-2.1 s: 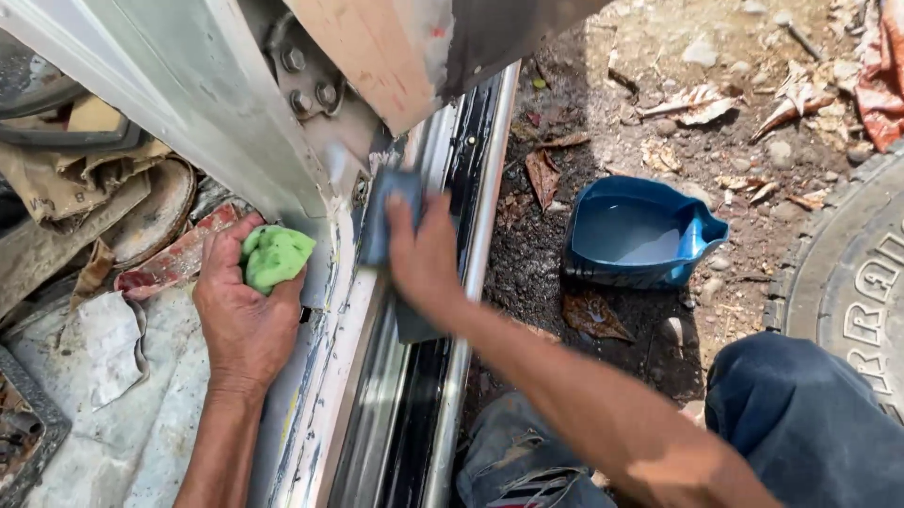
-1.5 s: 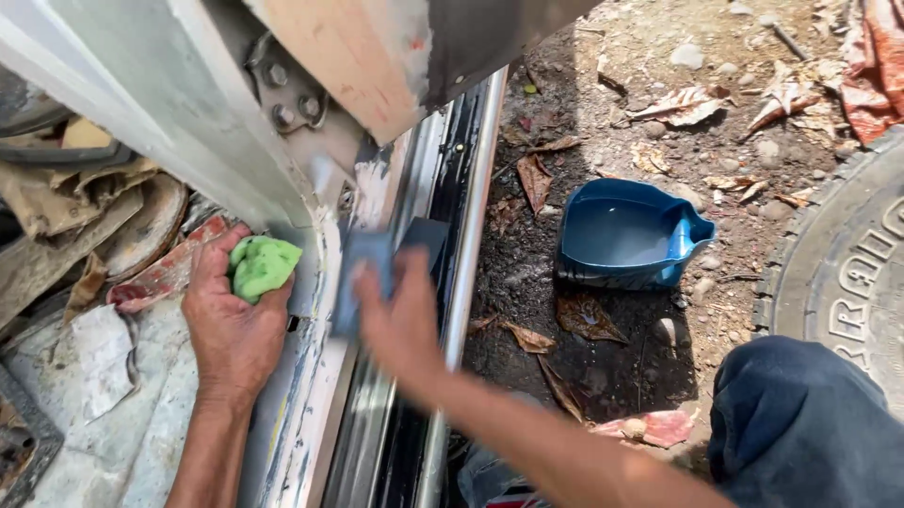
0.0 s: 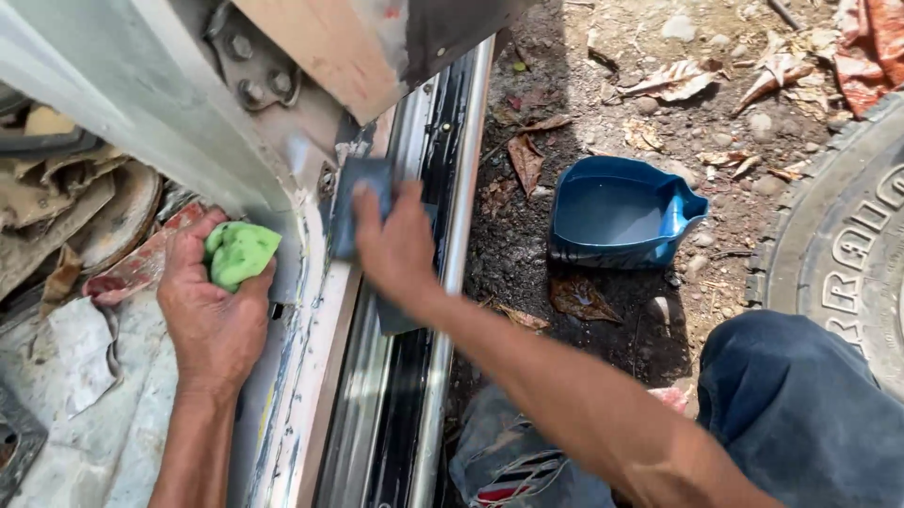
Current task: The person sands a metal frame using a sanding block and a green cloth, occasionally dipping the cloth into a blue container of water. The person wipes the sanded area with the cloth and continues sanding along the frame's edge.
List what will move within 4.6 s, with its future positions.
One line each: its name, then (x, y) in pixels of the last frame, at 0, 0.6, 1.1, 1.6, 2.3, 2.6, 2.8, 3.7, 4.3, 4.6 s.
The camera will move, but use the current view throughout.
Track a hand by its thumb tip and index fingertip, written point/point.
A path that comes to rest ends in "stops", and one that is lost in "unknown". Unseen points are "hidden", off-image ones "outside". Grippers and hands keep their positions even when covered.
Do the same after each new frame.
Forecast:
dark sandpaper-wrapped sanding block: (362, 207) (352, 242) (337, 285) (345, 267) (362, 204) (360, 216) (407, 162) outside outside outside
green cloth: (240, 254) (235, 256) (226, 256) (239, 253) (240, 252) (247, 253) (253, 245) (260, 237) (256, 248) (250, 253)
car door with filler and primer patches: (381, 42) (381, 42) (381, 42) (381, 42) (381, 42) (381, 42) (381, 42) outside outside outside
left hand: (263, 264)/(225, 217) (257, 270)/(218, 221) (256, 268)/(207, 221) (263, 264)/(223, 219) (267, 259)/(225, 216) (265, 270)/(228, 213) (275, 260)/(226, 206) (269, 266)/(233, 204) (268, 271)/(225, 211) (266, 274)/(225, 219)
right hand: (364, 193)/(379, 192) (345, 225)/(361, 226) (333, 266)/(357, 267) (340, 250)/(362, 249) (336, 189)/(373, 195) (357, 199)/(375, 207) (406, 145)/(414, 149) outside outside outside

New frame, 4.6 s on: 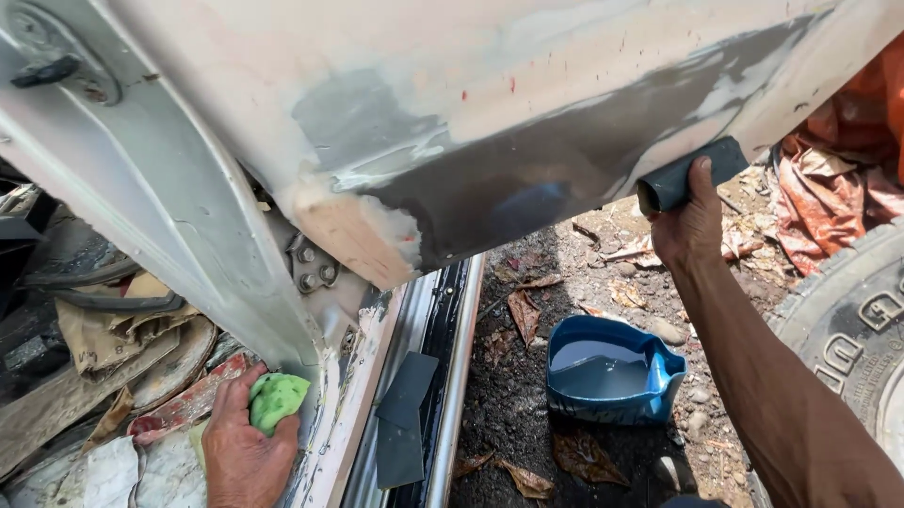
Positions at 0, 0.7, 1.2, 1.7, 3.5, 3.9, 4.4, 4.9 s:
dark sandpaper-wrapped sanding block: (691, 175) (509, 372) (549, 337) (595, 304) (573, 302) (536, 348) (520, 342) (492, 351)
green cloth: (277, 401) (333, 478) (409, 311) (582, 383) (529, 344) (411, 371) outside outside
car door with filler and primer patches: (494, 113) (443, 181) stops
left hand: (287, 420)/(263, 370) (323, 501)/(342, 451) (390, 300)/(395, 296) (543, 362)/(552, 345) (530, 326)/(531, 342) (402, 390)/(413, 378) outside outside
right hand: (705, 161)/(684, 152) (500, 372)/(497, 363) (539, 331)/(539, 325) (580, 289)/(583, 295) (560, 291)/(560, 297) (528, 341)/(530, 331) (512, 335)/(517, 321) (492, 349)/(493, 338)

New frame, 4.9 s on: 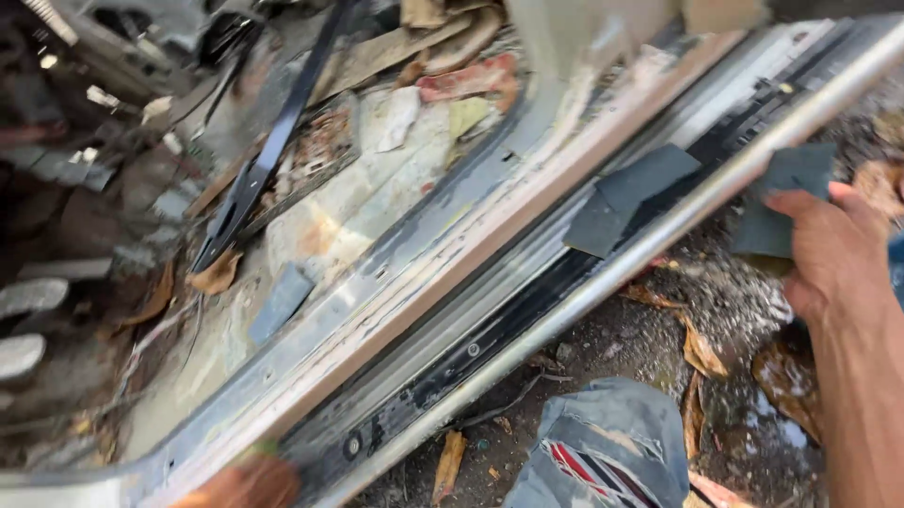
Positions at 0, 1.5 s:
dark sandpaper-wrapped sanding block: (784, 202) (754, 249)
green cloth: (263, 450) (301, 303)
left hand: (280, 472)/(295, 455) (375, 307)/(315, 276)
right hand: (786, 198)/(800, 188) (759, 230)/(763, 231)

